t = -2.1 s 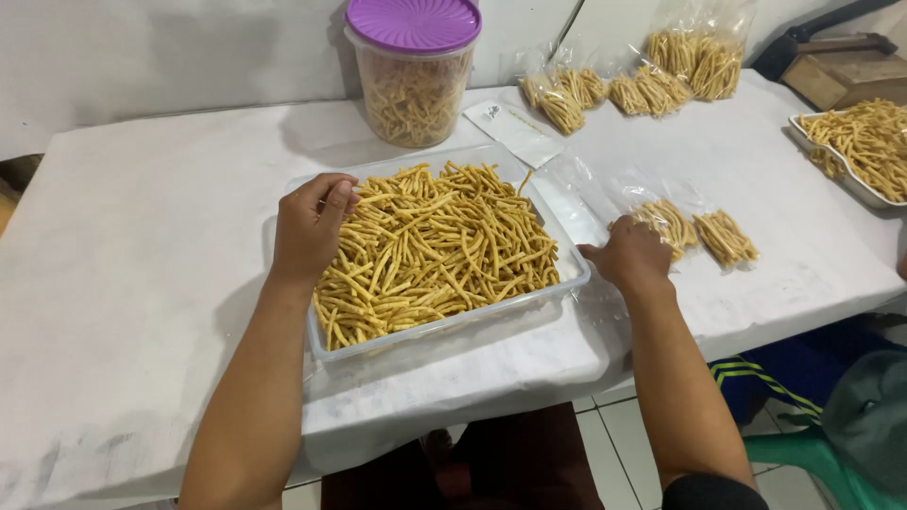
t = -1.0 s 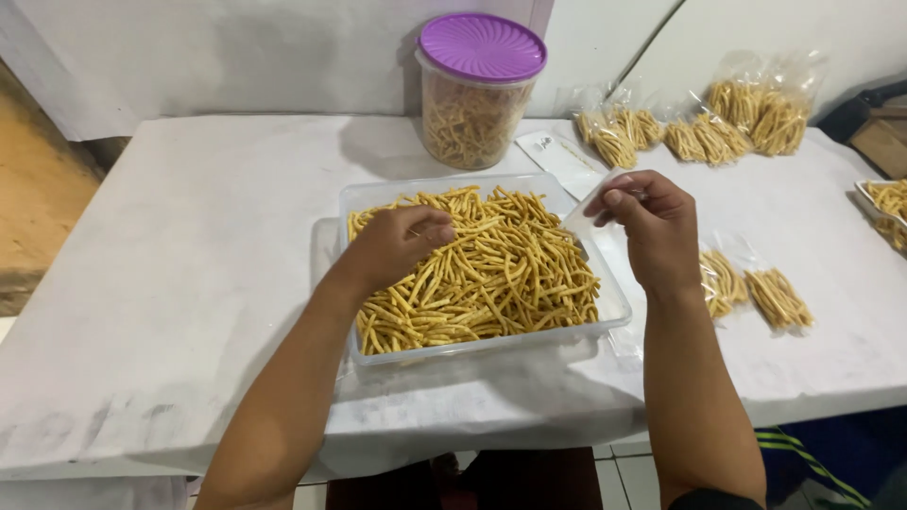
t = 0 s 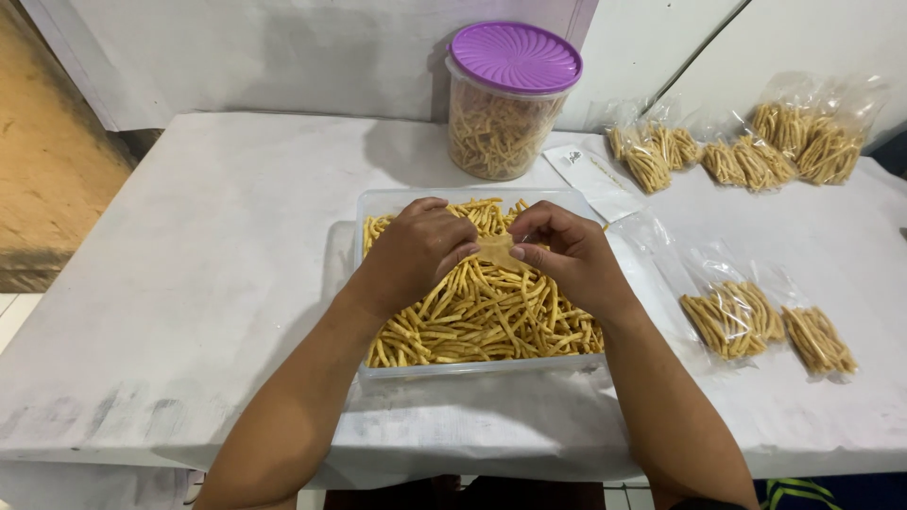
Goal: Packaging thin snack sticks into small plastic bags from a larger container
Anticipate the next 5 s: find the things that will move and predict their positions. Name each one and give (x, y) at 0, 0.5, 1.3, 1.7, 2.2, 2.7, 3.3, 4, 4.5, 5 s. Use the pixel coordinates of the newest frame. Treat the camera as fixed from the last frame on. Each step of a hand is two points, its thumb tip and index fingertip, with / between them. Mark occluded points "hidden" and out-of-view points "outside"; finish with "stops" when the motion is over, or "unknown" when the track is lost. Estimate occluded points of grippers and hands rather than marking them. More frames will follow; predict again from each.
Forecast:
small clear plastic bag: (496, 252) (502, 262) (491, 233) (455, 207) (408, 205) (406, 192) (409, 193) (508, 221) (512, 253) (503, 326)
left hand: (481, 249)/(471, 245) (476, 243)/(469, 238) (452, 221)/(441, 218) (410, 190)/(405, 195) (378, 188)/(379, 193) (376, 187)/(379, 193) (377, 194)/(374, 199) (508, 235)/(501, 189) (518, 213)/(517, 208) (535, 249)/(514, 258)
right hand: (507, 254)/(512, 235) (513, 254)/(524, 245) (542, 219)/(537, 220) (614, 261)/(615, 257) (628, 303)/(628, 299) (635, 324)/(634, 315) (627, 325)/(629, 313) (507, 242)/(516, 236) (515, 230)/(544, 156) (558, 275)/(567, 286)

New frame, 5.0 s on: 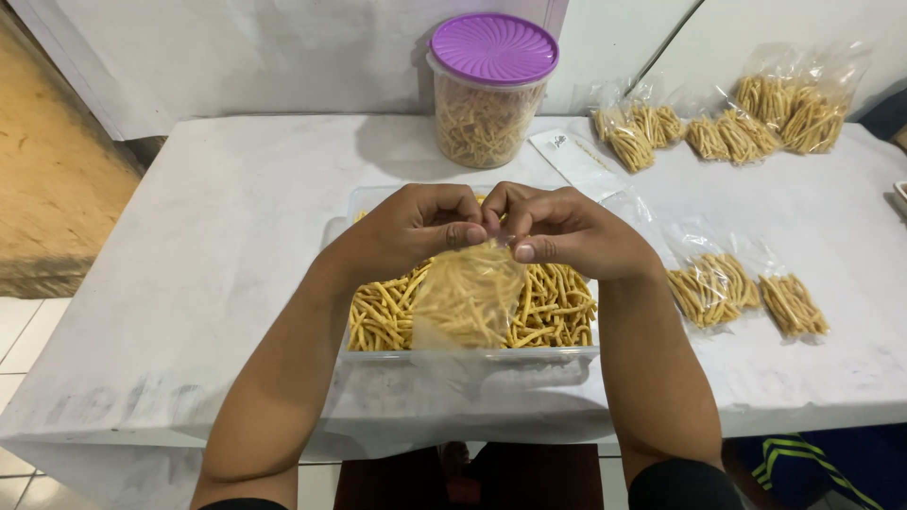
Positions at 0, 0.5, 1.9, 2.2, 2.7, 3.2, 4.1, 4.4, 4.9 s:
small clear plastic bag: (465, 300) (464, 282) (400, 194) (402, 193) (407, 196) (404, 197) (402, 200) stops
handful of yellow snack sticks: hidden hidden hidden hidden hidden (534, 254) (539, 230) (551, 198) (554, 165)
left hand: (491, 233)/(475, 242) (457, 202)/(451, 214) (404, 228)/(400, 230) stops
right hand: (507, 254)/(517, 263) (501, 215)/(483, 205) (556, 230)/(562, 243) (530, 237)/(562, 264) (498, 256)/(547, 274) (500, 262)/(533, 267) (526, 221)/(531, 236) (532, 193)/(531, 200) (532, 156)/(536, 157)

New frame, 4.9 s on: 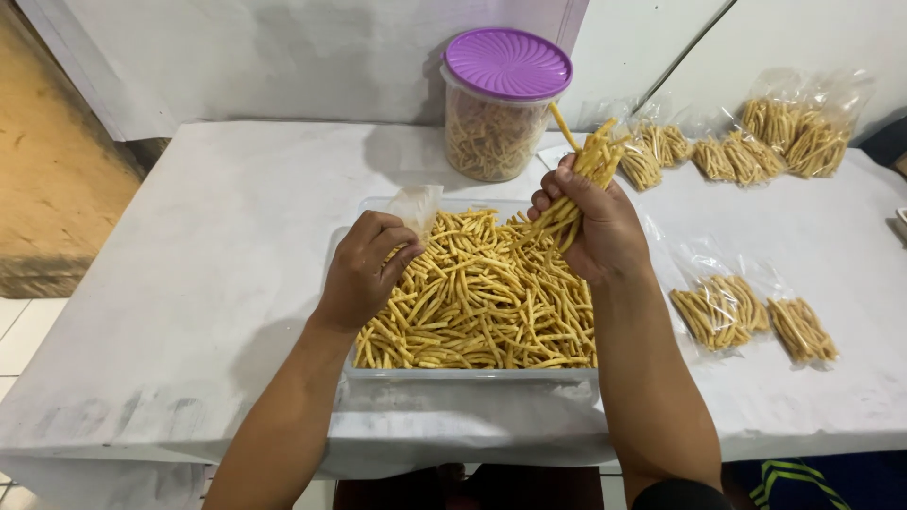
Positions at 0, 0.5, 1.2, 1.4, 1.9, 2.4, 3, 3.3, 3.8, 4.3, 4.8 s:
small clear plastic bag: (415, 213) (484, 198) (490, 196) (503, 225) (520, 213) (511, 264) (489, 265) (488, 263) (481, 264) (470, 266) (459, 267)
handful of yellow snack sticks: (580, 184) (578, 165) (597, 131) (595, 136) (577, 135) (566, 154) (531, 147) (514, 151) (509, 160) (500, 184) (497, 189)
left hand: (421, 244)/(416, 244) (523, 256)/(498, 220) (501, 228)/(497, 225) (508, 236)/(503, 234) (517, 235)/(515, 234) (513, 221)/(516, 223) (500, 245)/(494, 241) (493, 245)/(492, 238) (490, 244)/(487, 237) (463, 214)/(469, 214) (468, 228)/(474, 230)
right hand: (557, 175)/(561, 176) (551, 147)/(559, 150) (571, 108)/(578, 113) (560, 122)/(570, 124) (535, 134)/(548, 140) (539, 138)/(544, 153) (500, 124)/(508, 158) (486, 116)/(496, 145) (494, 109)/(496, 147) (487, 150)/(491, 155) (472, 167)/(474, 179)

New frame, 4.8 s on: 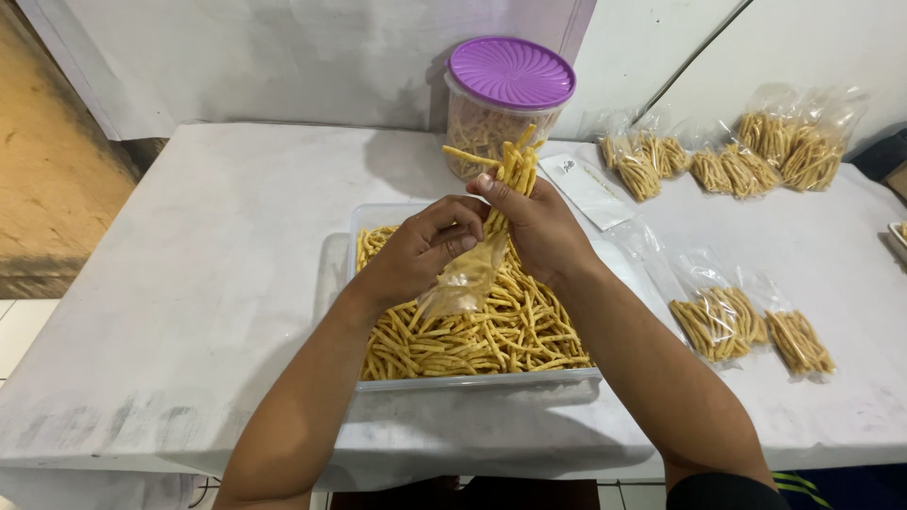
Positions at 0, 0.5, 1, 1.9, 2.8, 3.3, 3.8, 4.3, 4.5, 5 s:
small clear plastic bag: (465, 276) (465, 277) (467, 276) (463, 260) (494, 206) (502, 208) (499, 224) (496, 226) (510, 234) (510, 241)
handful of yellow snack sticks: (505, 198) (496, 209) (487, 233) (463, 264) (480, 235) (486, 241) (486, 249) (485, 249) (500, 255) (499, 257)
left hand: (475, 237)/(481, 239) (474, 238)/(478, 237) (484, 248)/(482, 246) (454, 215)/(455, 165) (481, 278)/(494, 227) (479, 265)/(489, 237) (484, 282)/(487, 269) (490, 274)/(493, 258) (500, 297)/(508, 254) (487, 294)/(498, 276)
right hand: (480, 176)/(482, 188) (462, 185)/(466, 197) (468, 175)/(478, 185) (491, 226)/(493, 224) (532, 151)/(540, 160) (550, 156)/(560, 162) (533, 198)/(538, 199) (543, 209)/(544, 208) (553, 207)/(557, 206) (539, 247)/(522, 241)

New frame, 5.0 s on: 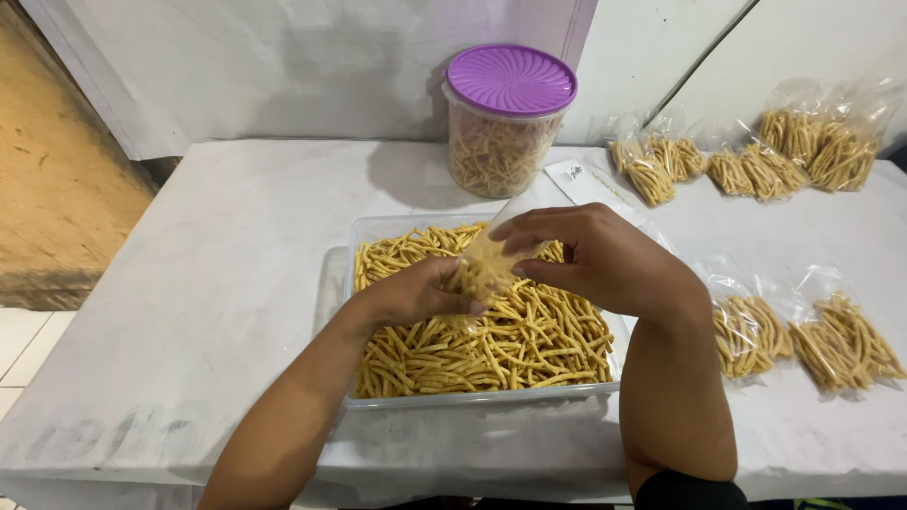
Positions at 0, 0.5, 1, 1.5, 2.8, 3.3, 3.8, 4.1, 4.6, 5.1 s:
small clear plastic bag: (496, 255) (491, 275) (478, 279) (472, 226) (387, 218) (408, 235) (431, 265) (413, 261) (434, 272) (413, 266)
handful of yellow snack sticks: (485, 272) (480, 291) (470, 292) (460, 263) (379, 257) (397, 267) (408, 289) (400, 280) (416, 295) (408, 296)
handful of yellow snack sticks: hidden hidden hidden hidden hidden hidden hidden hidden (505, 286) (527, 264)
left hand: (477, 310)/(491, 290) (475, 306)/(491, 276) (481, 300)/(495, 279) (459, 297)/(469, 281) (405, 275)/(399, 250) (411, 292)/(410, 259) (414, 319)/(416, 287) (408, 311)/(407, 281) (424, 329)/(429, 290) (429, 318)/(437, 289)
right hand: (519, 263)/(502, 256) (523, 248)/(518, 247) (511, 247)/(512, 248) (550, 211)/(549, 178) (602, 342)/(616, 309) (493, 318)/(479, 274) (460, 322)/(463, 276) (480, 323)/(482, 284) (478, 326)/(479, 296) (495, 271)/(500, 276)

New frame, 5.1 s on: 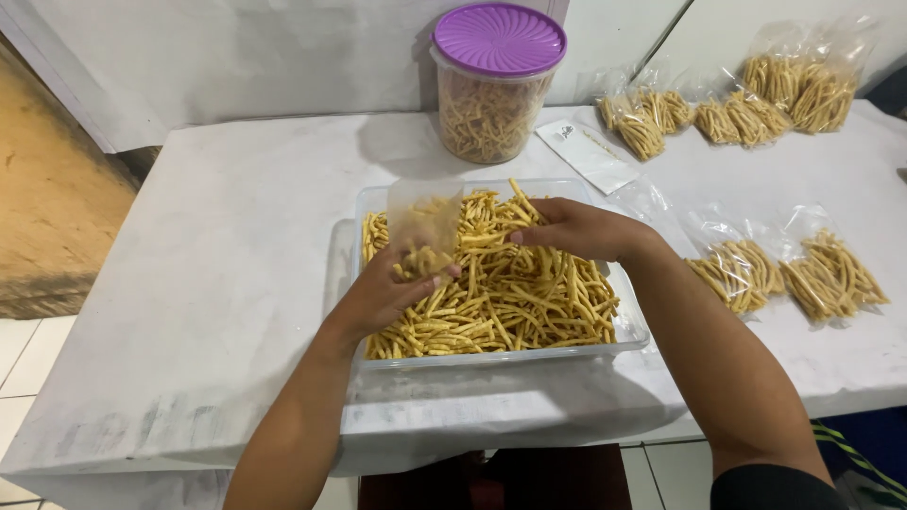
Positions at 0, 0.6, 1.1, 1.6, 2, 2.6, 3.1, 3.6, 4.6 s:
small clear plastic bag: (424, 234) (448, 237) (439, 237) (441, 241) (451, 247) (451, 251) (449, 243) (443, 239) (461, 245)
handful of yellow snack sticks: (421, 264) (434, 268) (426, 269) (427, 270) (432, 277) (431, 280) (433, 275) hidden hidden
handful of yellow snack sticks: (536, 224) (551, 190) (540, 191) (553, 179) (524, 138) (458, 151) (467, 165) (563, 99) (467, 234)
left hand: (444, 284)/(449, 255) (461, 297)/(456, 265) (457, 299)/(457, 261) (454, 293)/(455, 256) (455, 305)/(454, 271) (458, 309)/(460, 265) (452, 302)/(448, 255) (451, 290)/(452, 257) (454, 301)/(455, 255)
right hand: (506, 233)/(509, 238) (547, 153)/(545, 170) (535, 149)/(533, 168) (543, 132)/(550, 156) (501, 78)/(508, 95) (420, 109)/(433, 115) (442, 106)/(447, 111) (541, 91)/(539, 94) (503, 195)/(496, 188)

